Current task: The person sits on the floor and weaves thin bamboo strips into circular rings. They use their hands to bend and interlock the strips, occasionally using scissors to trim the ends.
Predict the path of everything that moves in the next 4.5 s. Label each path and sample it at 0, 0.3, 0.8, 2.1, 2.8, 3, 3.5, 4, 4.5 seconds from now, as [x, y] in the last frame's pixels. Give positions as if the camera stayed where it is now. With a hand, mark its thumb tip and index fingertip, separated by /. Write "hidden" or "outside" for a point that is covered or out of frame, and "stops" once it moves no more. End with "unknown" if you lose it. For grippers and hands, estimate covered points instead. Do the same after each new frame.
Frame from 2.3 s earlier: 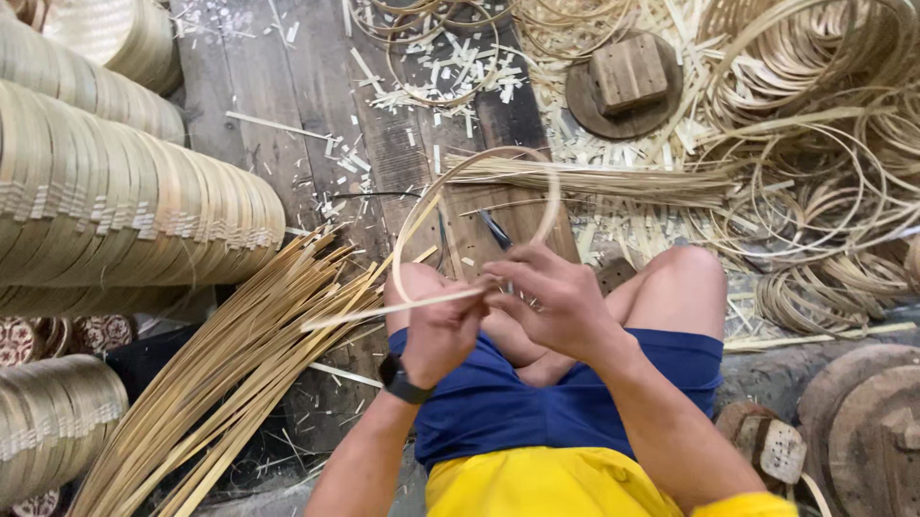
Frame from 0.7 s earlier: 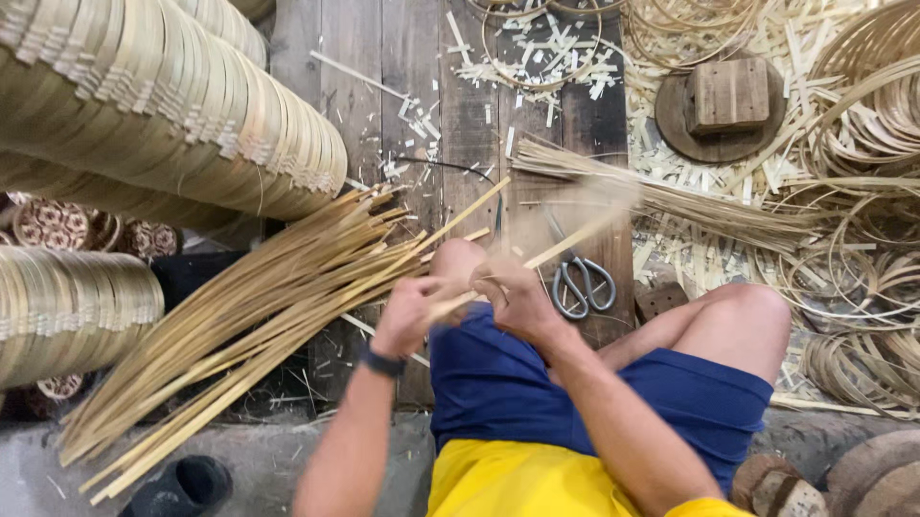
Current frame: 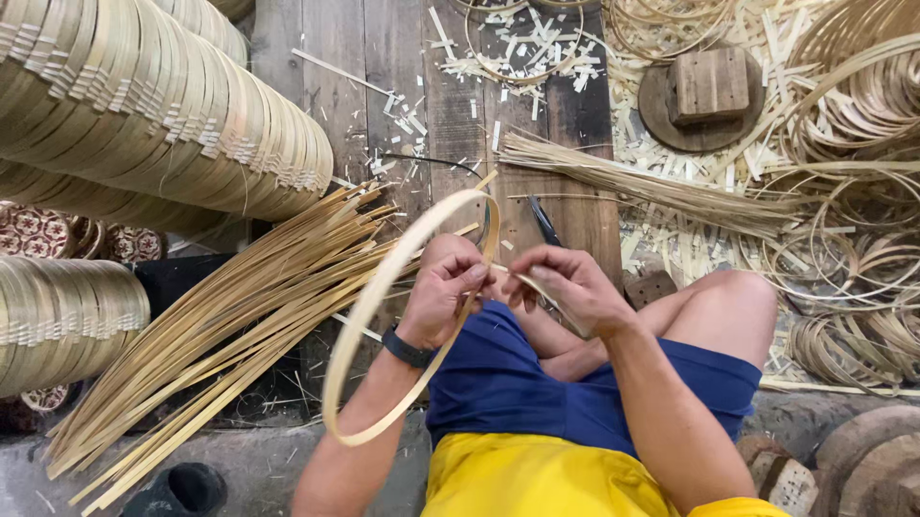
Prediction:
bamboo strip ring: [410, 313] [408, 315] [456, 323] [549, 233] [522, 221] [471, 150] [451, 176] [556, 381] [519, 340]
thin bamboo binding strip: [529, 284] [518, 264] [472, 317] [514, 278] [523, 303] [586, 311] [507, 267] [473, 333] hidden
left hand: [477, 269]/[481, 269] [486, 278]/[495, 277] [501, 283]/[511, 277] [486, 239]/[483, 231] [504, 266]/[505, 253] [516, 276]/[525, 267] [476, 256]/[478, 249] [489, 254]/[489, 308] [444, 242]/[450, 265]
right hand: [530, 274]/[512, 267] [542, 254]/[530, 255] [512, 295]/[508, 282] [574, 268]/[559, 270] [521, 317]/[545, 335] [522, 316]/[536, 325] [580, 294]/[572, 276] [501, 315]/[502, 302] [545, 242]/[546, 240]

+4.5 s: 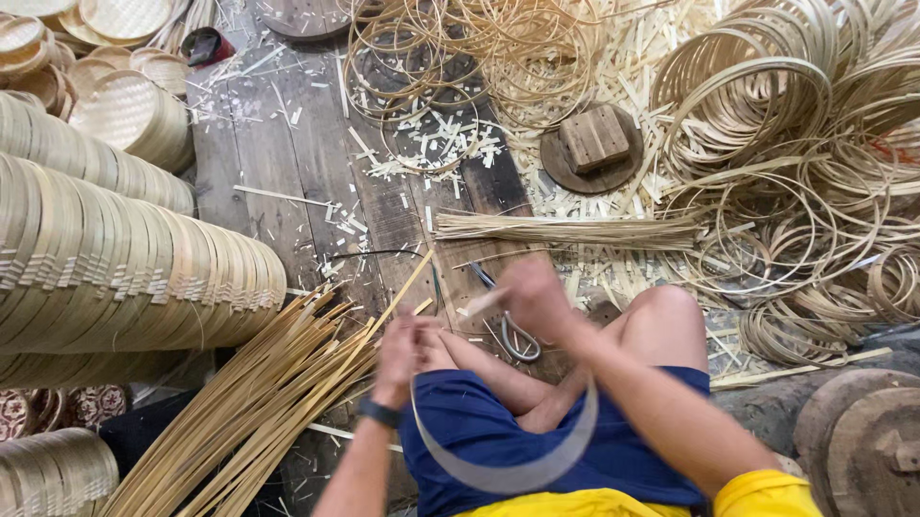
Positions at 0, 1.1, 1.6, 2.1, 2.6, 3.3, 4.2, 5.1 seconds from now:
bamboo strip ring: [503, 395] [592, 148] stops
bamboo strip ring: hidden [301, 359] [508, 323] [549, 339] [408, 367] [422, 373] [474, 385] [450, 278]
thin bamboo binding strip: [500, 257] [502, 299] [613, 269] [754, 231] [431, 377] [405, 421] [450, 357] [429, 349]
left hand: [415, 316]/[426, 336] [366, 325]/[364, 322] [387, 398]/[389, 399] [287, 427]/[289, 425] [348, 334]/[364, 323] [425, 340]/[431, 347] [430, 350]/[454, 359] [432, 336]/[450, 331]
right hand: [505, 295]/[506, 292] [482, 314]/[480, 310] [685, 233]/[694, 224] [703, 210]/[747, 185] [464, 321]/[438, 317] [466, 346]/[433, 346] [484, 322]/[512, 321] [480, 326]/[486, 323]

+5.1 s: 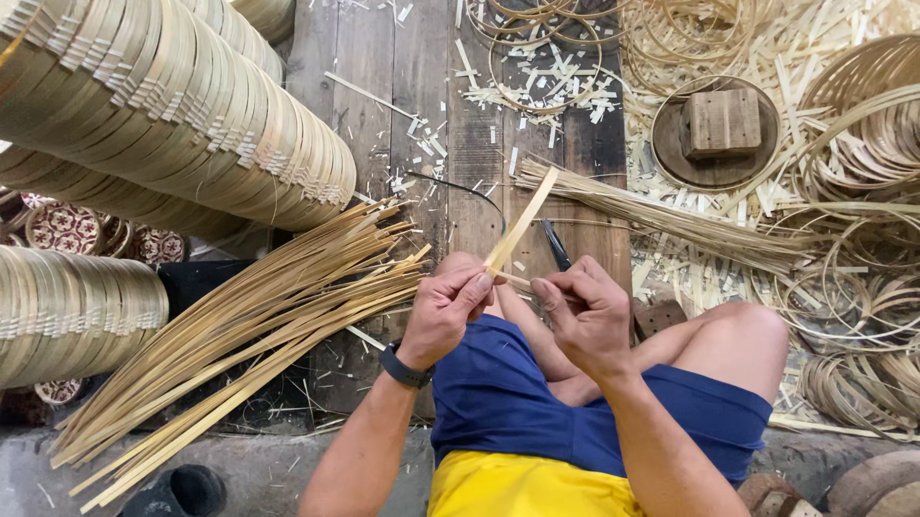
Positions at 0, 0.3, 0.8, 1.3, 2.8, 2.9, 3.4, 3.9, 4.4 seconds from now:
bamboo strip ring: [520, 227] [517, 235] [571, 273] [516, 251] [514, 253] [527, 248] [513, 279] [507, 402] [514, 386]
thin bamboo binding strip: [517, 280] [517, 289] [523, 286] [529, 298] [515, 260] [503, 320] hidden hidden hidden
left hand: [485, 279]/[503, 280] [491, 281]/[499, 298] [523, 314]/[533, 324] [504, 285]/[511, 287] [501, 302]/[510, 302] [500, 295]/[501, 293] [462, 304]/[454, 287] [479, 302]/[479, 295] [485, 292]/[488, 294]
right hand: [539, 284]/[544, 283] [535, 292]/[540, 292] [524, 274]/[532, 273] [554, 318]/[545, 315] [523, 311]/[518, 296] [518, 317]/[510, 310] [457, 294]/[442, 293] [486, 275]/[487, 274] [506, 303]/[498, 291]

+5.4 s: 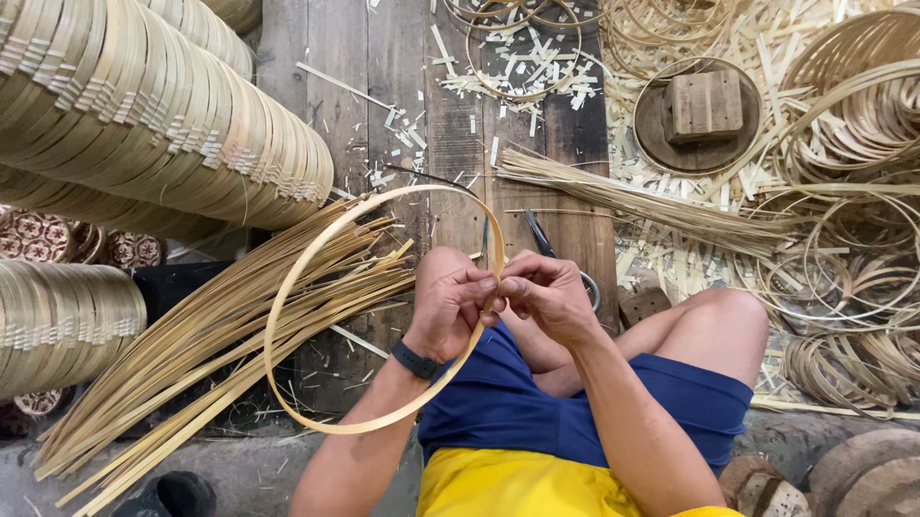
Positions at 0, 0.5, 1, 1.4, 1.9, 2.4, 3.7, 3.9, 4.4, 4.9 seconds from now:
bamboo strip ring: [385, 309] [418, 338] [436, 358] [449, 355] [539, 256] [513, 258] [505, 235] [469, 228] [502, 240] [512, 243]
grey-handled scissors: [551, 254] [551, 254] [551, 254] [551, 254] [551, 254] [551, 254] [551, 269] [553, 269] [526, 297] [512, 281]
left hand: [487, 277]/[496, 279] [492, 262]/[506, 286] [498, 273]/[505, 286] [494, 266]/[486, 276] [489, 276]/[487, 265] [469, 266]/[470, 254] [443, 238]/[455, 241] [439, 244]/[442, 235] [467, 241]/[469, 234] [464, 222]/[466, 215]
right hand: [510, 282]/[504, 280] [510, 287]/[508, 288] [510, 292]/[516, 280] [539, 270]/[542, 266] [514, 276]/[505, 284] [503, 320]/[495, 319] [559, 304]/[579, 281] [561, 304]/[571, 295] [521, 328]/[548, 314] [505, 308]/[530, 299]

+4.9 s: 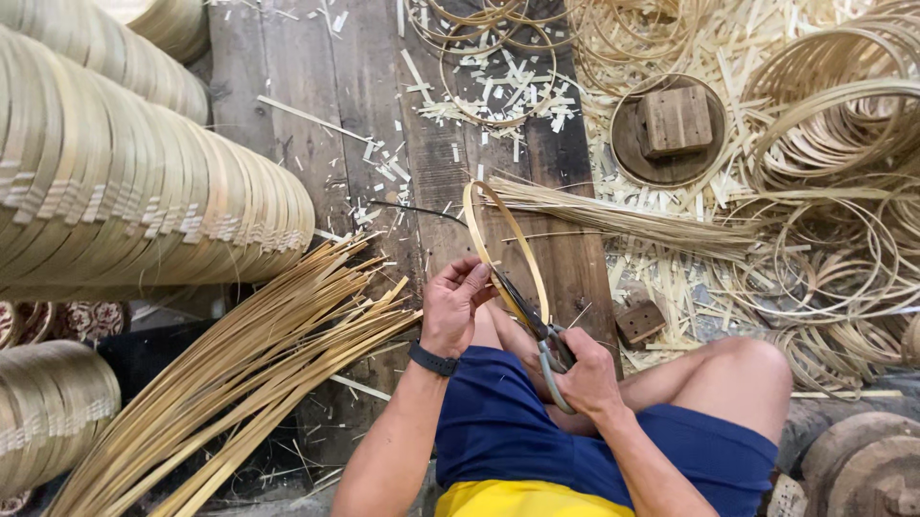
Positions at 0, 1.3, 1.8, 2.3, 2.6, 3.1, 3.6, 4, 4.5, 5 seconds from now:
bamboo strip ring: [506, 258] [628, 462] [582, 437] [669, 71] stops
bamboo strip ring: hidden hidden hidden [283, 381] [273, 389] [307, 375] [486, 381] [427, 443] [433, 449] [436, 416]
grey-handled scissors: [542, 333] [559, 307] stops
thin bamboo binding strip: hidden hidden hidden hidden [513, 210] [535, 263] [586, 274] [489, 428] [499, 447] [524, 411]
left hand: [479, 269]/[479, 261] [533, 323]/[548, 376] [492, 323]/[515, 347] [352, 319]/[361, 320] [336, 327]/[339, 326] [371, 334]/[365, 325] [185, 474]/[206, 462] [359, 404]/[372, 424] [436, 403]/[435, 411] [390, 383]/[400, 363]
right hand: [533, 357]/[557, 344] [582, 411]/[574, 392] [586, 349]/[578, 351] [525, 255]/[523, 251] [491, 242]/[490, 236] [469, 266]/[474, 256] [670, 214]/[663, 210] [477, 381]/[452, 407] [485, 409]/[447, 426] [440, 432]/[447, 405]

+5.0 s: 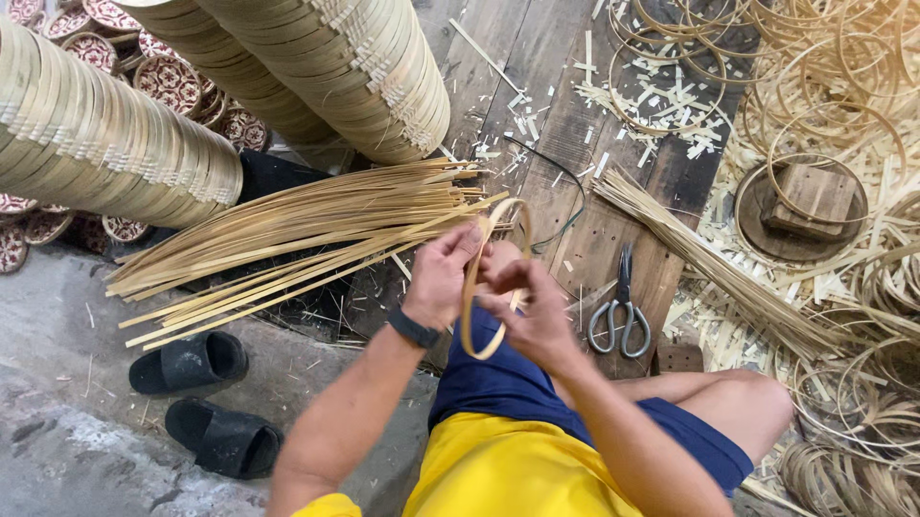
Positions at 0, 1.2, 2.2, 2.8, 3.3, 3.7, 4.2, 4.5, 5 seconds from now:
bamboo strip ring: [494, 277] [492, 299] [570, 224] [598, 250] [595, 253] [611, 260] [628, 271] [608, 259] [658, 310]
thin bamboo binding strip: [568, 306] [545, 327] [557, 281] [561, 292] [615, 305] [606, 302] hidden hidden hidden
left hand: [475, 232]/[487, 226] [515, 275]/[503, 289] [529, 276]/[544, 279] [548, 288]/[558, 297] [574, 286]/[584, 284] [580, 270]/[584, 284] [570, 307]/[572, 317] [569, 292]/[568, 296] [574, 321]/[577, 325]
right hand: [492, 289]/[509, 271] [547, 291]/[530, 280] [562, 287]/[564, 281] [578, 296]/[579, 294] [619, 281]/[633, 274] [631, 319]/[628, 312] [605, 279]/[597, 281] [594, 322]/[600, 321] [605, 292]/[600, 296]

